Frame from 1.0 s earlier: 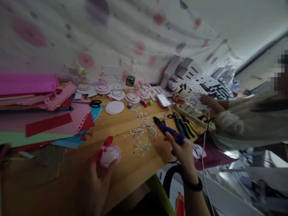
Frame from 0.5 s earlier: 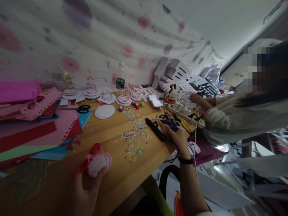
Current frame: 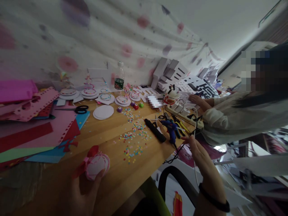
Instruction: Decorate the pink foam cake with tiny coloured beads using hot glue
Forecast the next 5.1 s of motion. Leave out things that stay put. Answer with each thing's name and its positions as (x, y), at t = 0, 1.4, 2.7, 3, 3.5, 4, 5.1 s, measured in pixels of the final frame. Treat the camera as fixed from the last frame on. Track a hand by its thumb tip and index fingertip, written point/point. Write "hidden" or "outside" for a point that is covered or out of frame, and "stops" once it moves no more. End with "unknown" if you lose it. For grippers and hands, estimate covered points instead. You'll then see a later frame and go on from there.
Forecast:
blue-grey tweezers: hidden (151, 141) (147, 156) (143, 160) (140, 163) stops
right hand: (188, 135)/(180, 141) (147, 141)/(149, 144) (145, 158)/(143, 160) (140, 163)/(138, 163) (136, 165)/(135, 168) (136, 165)/(135, 168) (137, 163)/(136, 167)

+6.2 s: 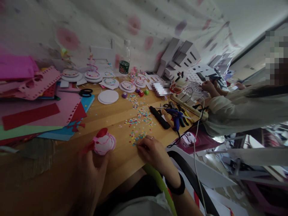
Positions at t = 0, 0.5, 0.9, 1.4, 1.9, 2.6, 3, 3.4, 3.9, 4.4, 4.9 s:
blue-grey tweezers: (141, 144) (147, 146) (151, 155) (156, 154) (174, 146) (178, 148) (175, 146) (168, 145) (167, 140) (151, 134) (153, 134)
left hand: (111, 149)/(96, 139) (129, 174)/(128, 168) (147, 160)/(145, 161) (149, 160)/(144, 170) unknown
right hand: (140, 147)/(140, 150) (144, 147)/(144, 147) (142, 161)/(149, 157) (144, 165)/(152, 156) (165, 152)/(166, 148) (165, 156)/(170, 153) (165, 162)/(168, 149) (161, 165)/(162, 149) (159, 151)/(159, 145) (144, 137)/(147, 140) (145, 135)/(149, 140)

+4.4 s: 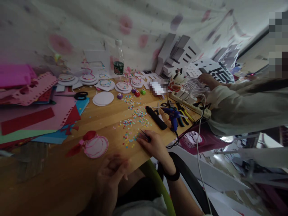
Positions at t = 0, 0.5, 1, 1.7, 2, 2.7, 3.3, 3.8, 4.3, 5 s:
blue-grey tweezers: (145, 136) (147, 135) (152, 157) (184, 142) (202, 143) (153, 159) (155, 159) (158, 166) (162, 171) (168, 183)
left hand: (131, 159)/(121, 156) (124, 154)/(121, 158) (129, 160)/(128, 159) (124, 161)/(128, 159) (125, 160)/(128, 160) (131, 164)/(134, 163) (131, 169)/(137, 168) (135, 179)/(140, 180) (137, 181)/(142, 186) (136, 184)/(140, 192)
right hand: (137, 139)/(141, 141) (138, 137)/(143, 141) (135, 158)/(133, 156) (173, 137)/(171, 141) (188, 133)/(194, 149) (130, 166)/(138, 166) (138, 169)/(138, 164) (142, 181)/(145, 177) (144, 183)/(146, 181) (141, 185)/(143, 186)

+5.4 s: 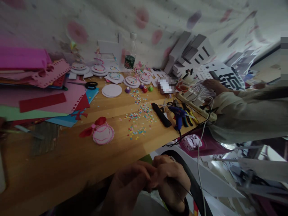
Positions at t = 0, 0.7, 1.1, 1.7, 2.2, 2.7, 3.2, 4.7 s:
blue-grey tweezers: (179, 185) (178, 192) (181, 189) (192, 178) (214, 141) (189, 139) (151, 137) (153, 135)
right hand: (147, 179)/(142, 190) (146, 185)/(143, 200) (145, 179)/(146, 193) (173, 161)/(169, 170) (204, 132)/(199, 140) (176, 131)/(180, 139) (150, 137)/(151, 139) (149, 135)/(151, 138)

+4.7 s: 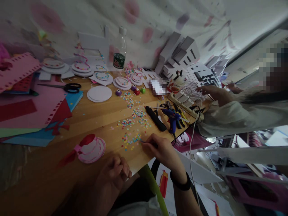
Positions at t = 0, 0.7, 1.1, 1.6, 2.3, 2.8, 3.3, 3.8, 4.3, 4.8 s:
blue-grey tweezers: (149, 143) (147, 144) (147, 145) (149, 146) (151, 145) (149, 146) (148, 144) (147, 147) (150, 151) (150, 151)
left hand: (123, 165)/(116, 170) (120, 160)/(118, 169) (121, 160)/(118, 169) (121, 161)/(117, 169) (121, 162)/(119, 165) stops
right hand: (145, 143)/(147, 146) (142, 147)/(145, 147) (143, 148)/(145, 148) (142, 149)/(143, 139) (147, 146)/(149, 147) (145, 147)/(147, 149) (147, 145)/(148, 147) (144, 148)/(146, 149) (146, 151)/(148, 152) (147, 152)/(149, 153)

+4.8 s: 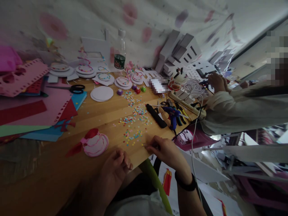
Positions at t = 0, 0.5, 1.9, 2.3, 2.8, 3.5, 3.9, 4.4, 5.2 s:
blue-grey tweezers: (150, 146) (149, 146) (147, 143) (146, 142) (147, 144) (135, 155) (134, 157) (118, 169) (117, 171)
left hand: (124, 155)/(121, 159) (124, 157)/(121, 159) (134, 162)/(127, 163) (134, 163)/(127, 163) (133, 161)/(128, 161) (121, 163)/(124, 159) (119, 165)/(122, 161) unknown
right hand: (148, 148)/(150, 148) (147, 148)/(149, 148) (142, 145)/(143, 145) (142, 144)/(143, 147) (139, 145)/(143, 149) (122, 157)/(126, 162) (120, 159)/(123, 165) (122, 171)/(119, 177) (120, 170)/(118, 180)

